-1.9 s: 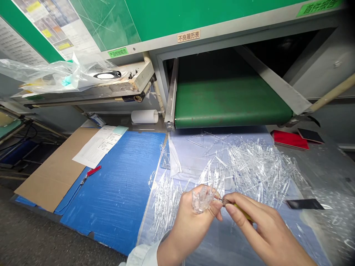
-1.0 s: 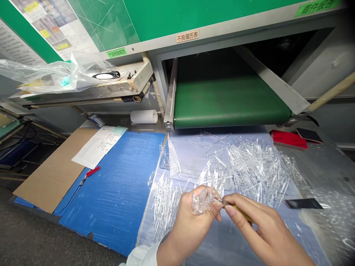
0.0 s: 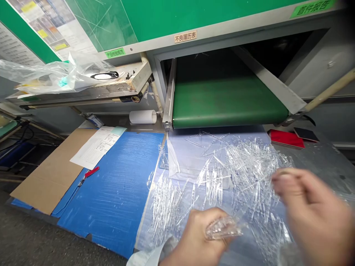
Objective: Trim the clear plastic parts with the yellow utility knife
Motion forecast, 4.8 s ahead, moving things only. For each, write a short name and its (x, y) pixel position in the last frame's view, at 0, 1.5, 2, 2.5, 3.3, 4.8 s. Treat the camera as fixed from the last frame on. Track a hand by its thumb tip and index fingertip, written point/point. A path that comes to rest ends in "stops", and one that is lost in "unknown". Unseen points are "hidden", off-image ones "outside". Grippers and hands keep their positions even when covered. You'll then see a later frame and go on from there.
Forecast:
yellow utility knife: hidden (253, 226) (249, 231) (253, 199) (242, 205) (251, 203)
bunch of clear plastic parts: (222, 228) (204, 180) (203, 182) (215, 193) (201, 191) (209, 204)
left hand: (236, 223)/(226, 228) (224, 179)/(224, 184) (225, 186)/(226, 187) (239, 203)/(239, 209) (220, 190)/(221, 195) (231, 211)/(228, 229)
right hand: (275, 182)/(266, 183) (224, 201)/(221, 220) (219, 215)/(215, 230) (239, 176)/(228, 174) (228, 198)/(226, 210) (232, 194)/(237, 206)

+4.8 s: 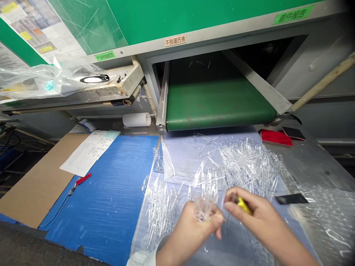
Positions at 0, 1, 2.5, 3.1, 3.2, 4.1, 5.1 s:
yellow utility knife: (243, 205) (242, 229) (229, 220) (231, 220) (231, 220) (236, 218) (267, 230)
bunch of clear plastic parts: (203, 208) (195, 209) (193, 208) (194, 210) (194, 210) (198, 214) (189, 203)
left hand: (225, 214)/(222, 233) (213, 221)/(214, 224) (210, 203)/(209, 224) (211, 206)/(208, 229) (211, 206)/(208, 229) (212, 209)/(209, 230) (188, 211)/(188, 208)
right hand: (225, 197)/(230, 208) (219, 204)/(217, 211) (215, 213)/(213, 223) (218, 214)/(214, 224) (217, 214)/(214, 224) (216, 215)/(215, 221) (253, 225)/(260, 236)

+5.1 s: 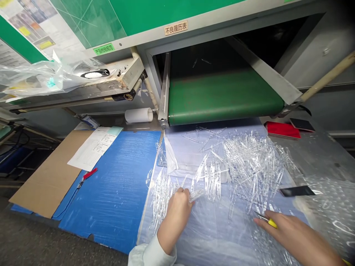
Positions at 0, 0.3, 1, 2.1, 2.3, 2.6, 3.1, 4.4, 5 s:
yellow utility knife: (270, 222) (259, 217) (250, 214) (235, 207) (235, 209) (236, 210) (237, 211) (246, 187) (232, 195)
bunch of clear plastic parts: (192, 196) (190, 191) (174, 186) (196, 195) (198, 197) (198, 197) (199, 199) (199, 204) (191, 193)
left hand: (191, 203)/(191, 201) (187, 196)/(189, 196) (188, 182)/(190, 183) (214, 196)/(214, 199) (215, 198)/(214, 208) (215, 197)/(213, 211) (216, 199)/(213, 214) (216, 212)/(214, 219) (193, 199)/(197, 198)
right hand: (256, 217)/(264, 227) (241, 209)/(251, 223) (224, 195)/(215, 191) (222, 202)/(219, 212) (219, 204)/(216, 212) (220, 205)/(219, 215) (220, 206)/(218, 214) (223, 183)/(231, 168) (216, 190)/(215, 192)

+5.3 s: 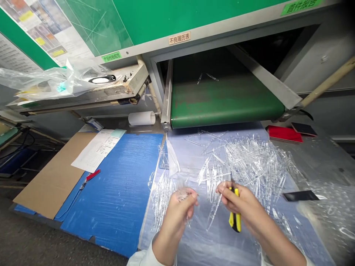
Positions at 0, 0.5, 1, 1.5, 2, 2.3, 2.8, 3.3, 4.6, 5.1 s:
yellow utility knife: (235, 209) (237, 212) (237, 208) (238, 216) (237, 216) (236, 213) (252, 211) (271, 232) (242, 221) (237, 225)
bunch of clear plastic parts: (183, 194) (202, 207) (200, 205) (198, 206) (197, 207) (196, 207) (212, 212) (204, 167) (196, 176) (198, 176)
clear plastic part: (215, 209) (221, 212) (212, 236) hidden hidden hidden hidden hidden hidden hidden
left hand: (200, 194)/(199, 198) (225, 215)/(223, 215) (222, 208)/(220, 214) (220, 206)/(219, 214) (218, 207)/(217, 213) (217, 206)/(215, 222) (234, 224)/(230, 226) (207, 170)/(203, 167) (214, 174)/(211, 174) (215, 175)/(214, 177)
right hand: (214, 185)/(217, 194) (215, 188)/(224, 200) (222, 183)/(216, 190) (224, 210)/(225, 227) (223, 208)/(225, 224) (221, 207)/(221, 217) (230, 202)/(240, 221) (258, 225)/(262, 239) (218, 208)/(225, 210) (217, 206)/(220, 222)

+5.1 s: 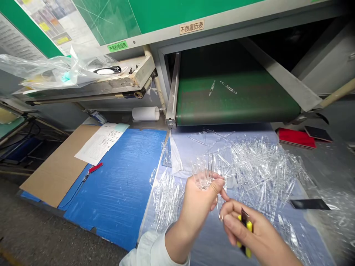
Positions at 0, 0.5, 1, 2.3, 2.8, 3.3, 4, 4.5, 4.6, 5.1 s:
yellow utility knife: (245, 232) (253, 213) (256, 213) hidden (256, 181) (252, 189) (246, 201) (245, 197) (244, 196) (290, 201)
bunch of clear plastic parts: (204, 177) (209, 189) (211, 194) (190, 180) (196, 173) (198, 187) (200, 191) (201, 191) (201, 191) (207, 167)
clear plastic part: (229, 88) (229, 88) (229, 88) hidden (232, 168) (226, 201) (220, 196) (224, 199) (225, 198) hidden
left hand: (222, 178)/(221, 179) (234, 197)/(228, 201) (237, 198)/(230, 208) (204, 182)/(199, 180) (217, 169)/(215, 172) (220, 184)/(222, 185) (222, 186)/(219, 199) (222, 185)/(220, 206) (223, 186)/(221, 208) (226, 166)/(226, 167)
right hand: (224, 211)/(225, 227) (236, 207)/(230, 212) (237, 205)/(231, 209) unknown

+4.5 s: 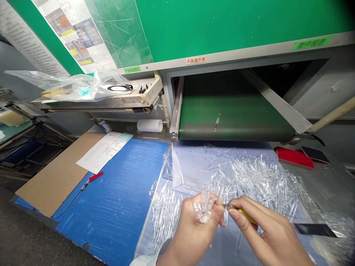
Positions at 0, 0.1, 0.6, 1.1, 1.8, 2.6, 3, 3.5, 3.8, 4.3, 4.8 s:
yellow utility knife: (246, 216) (245, 215) (291, 223) outside (233, 157) (244, 207) (235, 224) (247, 198) (258, 210) (248, 203) (249, 228)
bunch of clear plastic parts: (204, 207) (203, 207) (209, 183) (208, 126) (201, 136) (187, 183) (186, 183) (187, 192) (193, 198) (203, 212) (202, 209)
clear plastic part: (217, 122) (217, 122) (217, 122) (217, 122) (217, 122) (205, 203) hidden hidden hidden hidden hidden
left hand: (224, 202)/(222, 223) (225, 203)/(223, 226) (227, 183)/(227, 184) (218, 129)/(217, 130) (213, 138)/(212, 138) (205, 184)/(203, 187) (202, 183)/(198, 187) (203, 193)/(198, 197) (209, 204)/(206, 204) (227, 220)/(225, 230) (224, 215)/(218, 232)
right hand: (229, 211)/(229, 219) (237, 205)/(235, 211) (253, 205)/(264, 222) (284, 257)/outside (227, 159)/(228, 155) (223, 208)/(202, 206) (213, 209)/(217, 225) (226, 191)/(227, 202) (237, 208)/(251, 222) (229, 202)/(224, 205) (225, 222)/(226, 235)

